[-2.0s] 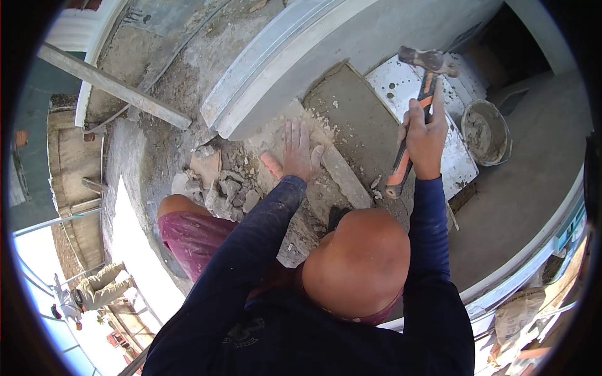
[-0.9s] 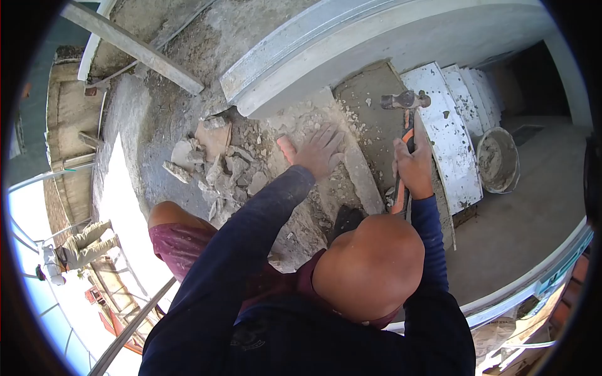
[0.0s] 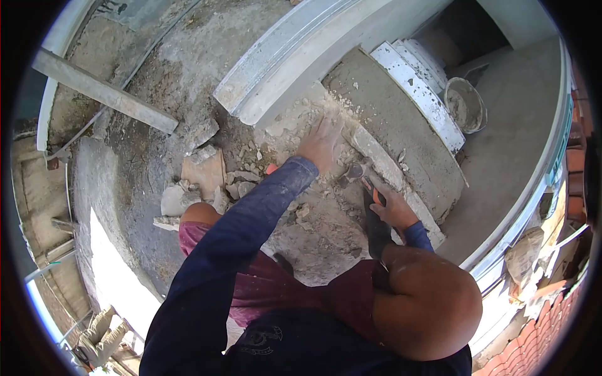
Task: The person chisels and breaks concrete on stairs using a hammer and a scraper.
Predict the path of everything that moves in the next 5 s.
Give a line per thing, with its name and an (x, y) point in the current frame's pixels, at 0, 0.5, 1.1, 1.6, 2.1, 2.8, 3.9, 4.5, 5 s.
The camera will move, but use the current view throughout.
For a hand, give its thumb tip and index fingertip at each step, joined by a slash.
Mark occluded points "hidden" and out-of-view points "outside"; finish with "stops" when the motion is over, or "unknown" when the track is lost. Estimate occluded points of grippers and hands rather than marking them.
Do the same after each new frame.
hammer with orange and black handle: (373, 194) (376, 199) (376, 197) (375, 196) (375, 196) (385, 198) (379, 195) (371, 197) (365, 195)
chisel with orange grip: (273, 170) (273, 170) (273, 170) (285, 197) (308, 176) (314, 173) (312, 167) (331, 168) (318, 168)
left hand: (340, 149)/(340, 124) (322, 178)/(328, 155) (313, 144)/(310, 115) (289, 195)/(295, 188) (325, 167)/(327, 168) (348, 174)/(342, 177) (333, 168)/(332, 163) (343, 172)/(337, 174) (331, 171)/(326, 174)
right hand: (374, 207)/(375, 175) (378, 215)/(378, 188) (377, 212)/(377, 185) (377, 212)/(382, 199) (374, 210)/(382, 201) (404, 165)/(403, 159) (378, 208)/(381, 190) (375, 207)/(377, 197) (363, 205)/(369, 198)

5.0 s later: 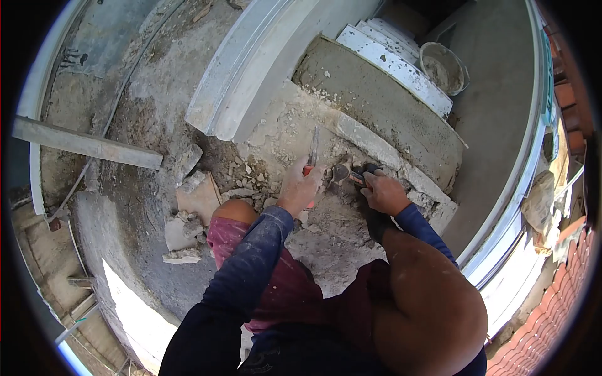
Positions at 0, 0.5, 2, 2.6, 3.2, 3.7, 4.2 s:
hammer with orange and black handle: (363, 182) (365, 184) (435, 157) (511, 95) (428, 114) (428, 125) (442, 126)
chisel with orange grip: (309, 167) (315, 164) (343, 77) (366, 80) (373, 92) (380, 94) (377, 80)
left hand: (322, 167)/(318, 171) (322, 165)/(321, 165) (357, 89)/(339, 77) (376, 98)/(360, 85) (372, 109)/(366, 94) (378, 108)/(372, 90) (379, 99)/(367, 83)
right hand: (364, 193)/(369, 184) (366, 195)/(370, 184) (425, 155)/(421, 150) (510, 83)/(498, 75) (425, 102)/(425, 114) (419, 122)/(419, 136) (432, 123)/(430, 135)

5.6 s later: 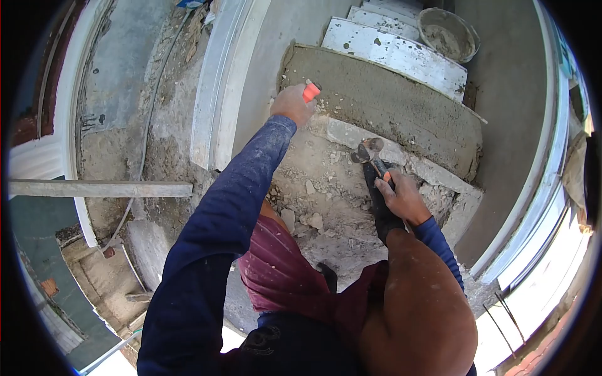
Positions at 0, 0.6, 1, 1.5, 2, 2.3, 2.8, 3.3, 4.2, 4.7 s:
hammer with orange and black handle: (385, 176) (381, 178) (383, 178) (383, 178) (396, 178) (448, 125) (456, 124) (465, 128) (386, 177) (378, 184)
chisel with orange grip: (309, 93) (316, 124) (312, 115) (317, 86) (328, 82) (338, 80) (356, 99) (357, 109) (278, 113) (323, 148)
left hand: (314, 102)/(304, 94) (312, 132)/(312, 114) (307, 123)/(304, 116) (327, 95)/(316, 90) (339, 87)/(336, 81) (354, 82)/(344, 84) (367, 103)/(355, 103) (365, 112)/(354, 109) (299, 106)/(293, 114) (330, 150)/(326, 132)
right hand: (380, 182)/(388, 182) (377, 186)/(387, 186) (378, 187)/(388, 186) (378, 187)/(388, 187) (389, 184)/(398, 189) (439, 125)/(434, 134) (456, 121)/(444, 119) (473, 120)/(456, 109) (379, 183)/(390, 183) (379, 196)/(385, 188)

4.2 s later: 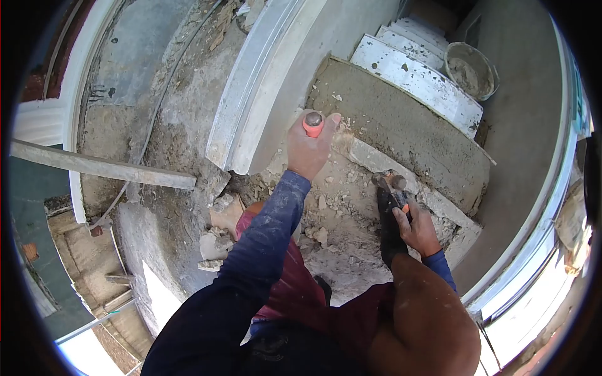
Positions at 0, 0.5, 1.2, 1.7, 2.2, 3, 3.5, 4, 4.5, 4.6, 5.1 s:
hammer with orange and black handle: (403, 205) (391, 210) (394, 210) (467, 146) (447, 80) (477, 51) (487, 42) (482, 44) (489, 44) (480, 46) (483, 38)
chisel with orange grip: (313, 127) (345, 167) (382, 89) (387, 89) (394, 92) (392, 91) stops
left hand: (336, 124)/(327, 130) (352, 170)/(350, 151) (400, 89)/(385, 87) (401, 96)/(383, 87) (404, 102)/(387, 92) (400, 101)/(384, 93) (397, 100)/(382, 93) stops
right hand: (396, 210)/(405, 211) (391, 222)/(398, 214) (393, 220)/(398, 211) (461, 148)/(458, 140) (437, 72)/(440, 82) (467, 37)/(465, 33) (481, 26)/(482, 19) (480, 18)/(475, 16) (483, 17)/(485, 6) (476, 20)/(481, 10) (479, 13)/(482, 4)

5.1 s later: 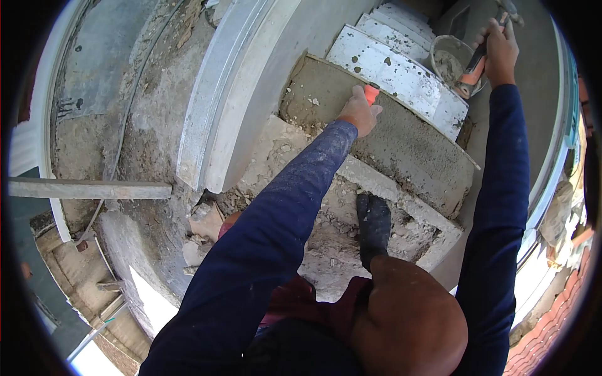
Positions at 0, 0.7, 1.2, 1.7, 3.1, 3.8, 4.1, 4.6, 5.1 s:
hammer with orange and black handle: (484, 47) (433, 87) (431, 90) (443, 68) (421, 99) (401, 171) (363, 231) (368, 226) (428, 173)
chisel with orange grip: (370, 95) (368, 95) (362, 96) (364, 98) (362, 104) (284, 179) (306, 134) (323, 106) (362, 99)
left hand: (379, 111)/(360, 99) (376, 110)/(358, 97) (373, 109)/(355, 97) (373, 112)/(356, 98) (371, 116)/(353, 103) (298, 178)/(287, 173) (331, 130)/(319, 130) (348, 112)/(335, 108) (376, 110)/(363, 98)
right hand: (484, 20)/(488, 10) (425, 84)/(418, 63) (421, 88)/(415, 63) (433, 66)/(426, 42) (411, 104)/(405, 79) (395, 184)/(398, 148) (360, 239)/(361, 211) (365, 237)/(367, 205) (421, 184)/(435, 145)

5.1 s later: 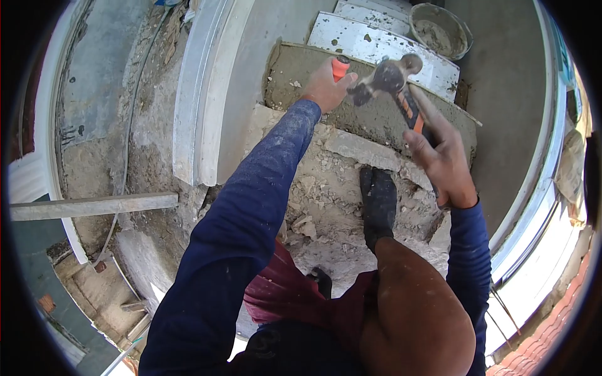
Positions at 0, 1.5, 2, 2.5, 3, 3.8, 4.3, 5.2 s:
hammer with orange and black handle: (413, 119) (464, 54) (407, 87) (415, 83) (432, 66) (406, 153) (375, 90) (397, 208)
chisel with orange grip: (339, 70) (340, 80) (343, 83) (344, 82) (339, 85) (309, 129) (261, 195) (337, 235)
left hand: (354, 77)/(340, 70) (362, 85)/(343, 77) (364, 86)/(346, 80) (362, 88)/(344, 80) (359, 89)/(341, 83) (329, 130)/(316, 131) (277, 181)/(277, 188) (323, 141)/(317, 117)
right hand: (408, 133)/(414, 89) (443, 37)/(457, 1) (407, 89)/(395, 51) (408, 90)/(405, 49) (419, 73)/(426, 31) (399, 156)/(409, 119) (320, 112)/(324, 89) (392, 213)/(396, 215)

